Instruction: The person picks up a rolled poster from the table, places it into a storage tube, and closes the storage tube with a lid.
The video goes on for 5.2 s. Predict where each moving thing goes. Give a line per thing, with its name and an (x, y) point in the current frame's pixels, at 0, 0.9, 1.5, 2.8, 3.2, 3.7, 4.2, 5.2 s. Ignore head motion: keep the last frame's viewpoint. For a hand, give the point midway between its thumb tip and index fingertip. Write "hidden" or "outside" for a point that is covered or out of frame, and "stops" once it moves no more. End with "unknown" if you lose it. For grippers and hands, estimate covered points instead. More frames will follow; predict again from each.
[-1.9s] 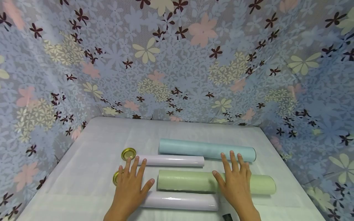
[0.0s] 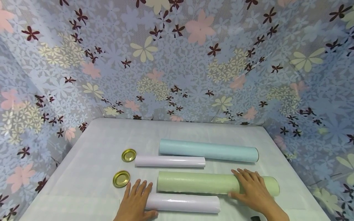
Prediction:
rolled white poster: (178, 203) (178, 203) (178, 202) (173, 201) (168, 197) (164, 192) (160, 186) (143, 175)
light green storage tube: (217, 184) (217, 184) (218, 183) (218, 182) (219, 179) (222, 175) (223, 172) (232, 167)
left hand: (160, 197) (161, 198) (162, 199) (155, 199) (149, 195) (144, 191) (140, 185) (123, 176)
right hand: (233, 180) (232, 182) (233, 182) (234, 181) (236, 179) (239, 175) (240, 173) (248, 169)

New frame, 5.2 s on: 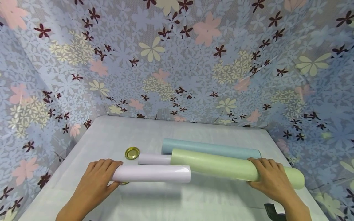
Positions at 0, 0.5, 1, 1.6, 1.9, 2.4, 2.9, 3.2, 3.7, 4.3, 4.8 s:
rolled white poster: (147, 173) (142, 168) (137, 164) (134, 161) (133, 160) (133, 159) (135, 159) (137, 159) (141, 159) (149, 159) (154, 159)
light green storage tube: (235, 168) (240, 167) (243, 166) (248, 166) (248, 166) (247, 168) (246, 168) (245, 168) (243, 168) (240, 167) (237, 166)
left hand: (127, 173) (121, 168) (116, 165) (114, 161) stops
right hand: (251, 171) (255, 169) (258, 168) (262, 169) (264, 169) (264, 170) (263, 170) (263, 171) (261, 170) (257, 169) (255, 168)

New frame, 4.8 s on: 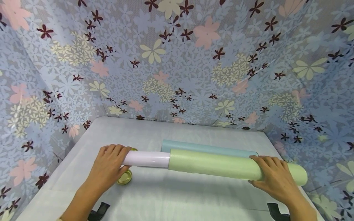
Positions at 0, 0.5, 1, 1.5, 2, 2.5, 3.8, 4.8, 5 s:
light green storage tube: (236, 167) (233, 167) (230, 167) (223, 166) (219, 166) (219, 166) (223, 166) (230, 168) (230, 168)
left hand: (136, 158) (141, 158) (146, 158) (151, 158) (154, 158) (155, 159) (156, 161) (139, 159) (139, 158)
right hand: (253, 169) (250, 169) (247, 169) (241, 168) (237, 167) (237, 167) (241, 168) (249, 170) (249, 170)

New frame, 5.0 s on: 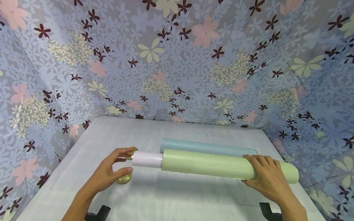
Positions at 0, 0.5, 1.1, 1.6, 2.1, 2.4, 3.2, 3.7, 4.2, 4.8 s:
left hand: (138, 158) (139, 158) (141, 158) (147, 158) (156, 159) (161, 159) (164, 160) (165, 160) (158, 158) (133, 158)

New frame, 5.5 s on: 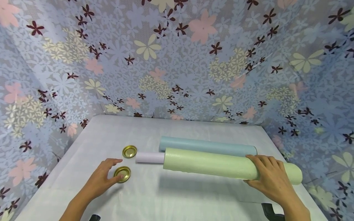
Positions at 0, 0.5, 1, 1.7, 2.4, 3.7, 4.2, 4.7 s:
gold metal lid: (122, 174) (122, 174) (122, 174) (124, 174) (125, 175) (122, 172) (121, 166) (122, 163)
left hand: (129, 167) (130, 170) (132, 172) (133, 173) (133, 173) (129, 168) (128, 163) (129, 159)

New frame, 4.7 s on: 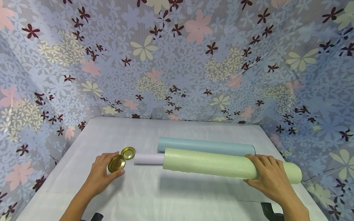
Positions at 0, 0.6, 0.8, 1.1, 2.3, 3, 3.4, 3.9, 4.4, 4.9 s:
gold metal lid: (117, 164) (119, 159) (120, 158) (125, 157) (140, 155) (152, 154) (157, 155) (159, 156) stops
left hand: (127, 161) (130, 156) (131, 155) (135, 154) (148, 152) (159, 153) (162, 153) (164, 154) (165, 154) (166, 156)

